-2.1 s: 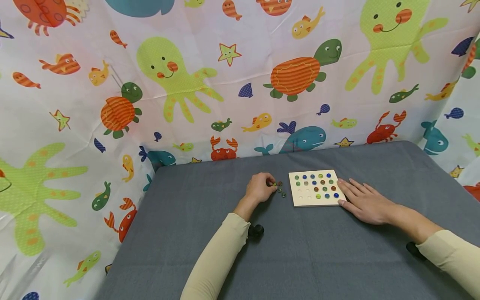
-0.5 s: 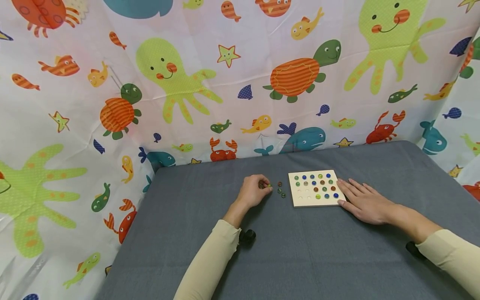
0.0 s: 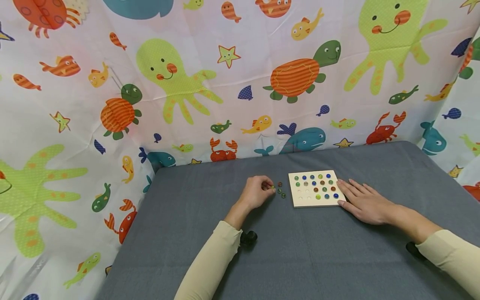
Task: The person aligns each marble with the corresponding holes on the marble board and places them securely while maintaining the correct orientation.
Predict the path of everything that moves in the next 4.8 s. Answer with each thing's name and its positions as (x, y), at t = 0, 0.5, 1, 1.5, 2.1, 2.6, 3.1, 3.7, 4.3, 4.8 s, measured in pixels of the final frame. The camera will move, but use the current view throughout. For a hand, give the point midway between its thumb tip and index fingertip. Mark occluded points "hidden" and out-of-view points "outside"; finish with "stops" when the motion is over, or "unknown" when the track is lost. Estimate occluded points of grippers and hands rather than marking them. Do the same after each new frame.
yellow glass marble: (273, 187) (281, 187) (289, 187) (298, 188) (305, 189) stops
left hand: (276, 187) (284, 188) (290, 188) (299, 188) (307, 189) (308, 189) (309, 190) (292, 186) (276, 189) (279, 189)

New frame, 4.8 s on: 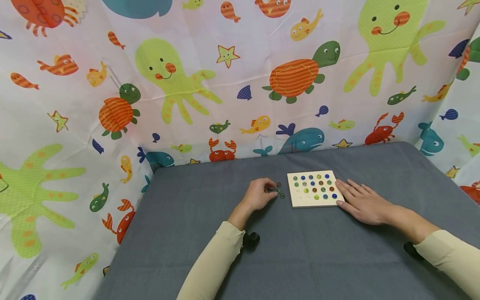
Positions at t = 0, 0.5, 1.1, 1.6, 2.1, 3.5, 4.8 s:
clear greenish glass marble: (278, 192) (279, 191) (278, 191) (276, 190) (274, 190) (293, 192) (305, 196)
left hand: (278, 189) (280, 190) (280, 191) (278, 190) (277, 190) (295, 193) (307, 197)

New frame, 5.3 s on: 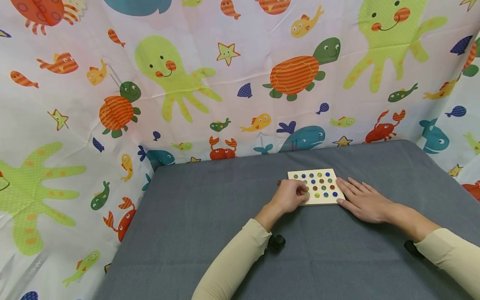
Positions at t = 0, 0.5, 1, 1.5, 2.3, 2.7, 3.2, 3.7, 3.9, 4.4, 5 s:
dark green glass marble: (283, 194) (283, 194) (283, 194) (283, 194) (283, 194) (283, 194) (285, 191) (288, 189) (291, 188) (296, 187) (298, 188)
left hand: (308, 194) (308, 194) (287, 184) (281, 188) (285, 194) (285, 195) (287, 191) (291, 189) (294, 189) (297, 188) (300, 187)

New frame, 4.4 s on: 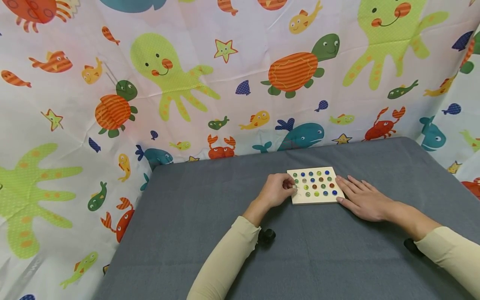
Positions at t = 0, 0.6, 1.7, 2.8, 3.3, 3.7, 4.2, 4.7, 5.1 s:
left hand: (297, 187) (299, 187) (290, 185) (279, 180) (281, 181) (282, 182) (282, 183) stops

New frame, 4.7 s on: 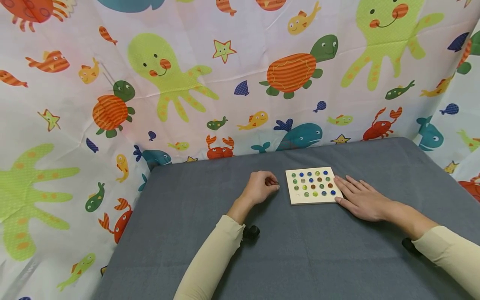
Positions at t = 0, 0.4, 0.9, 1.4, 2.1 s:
dark red glass marble: (277, 184) (280, 186) (285, 188) (292, 191) (297, 194)
left hand: (280, 184) (282, 186) (287, 188) (295, 192) (299, 194)

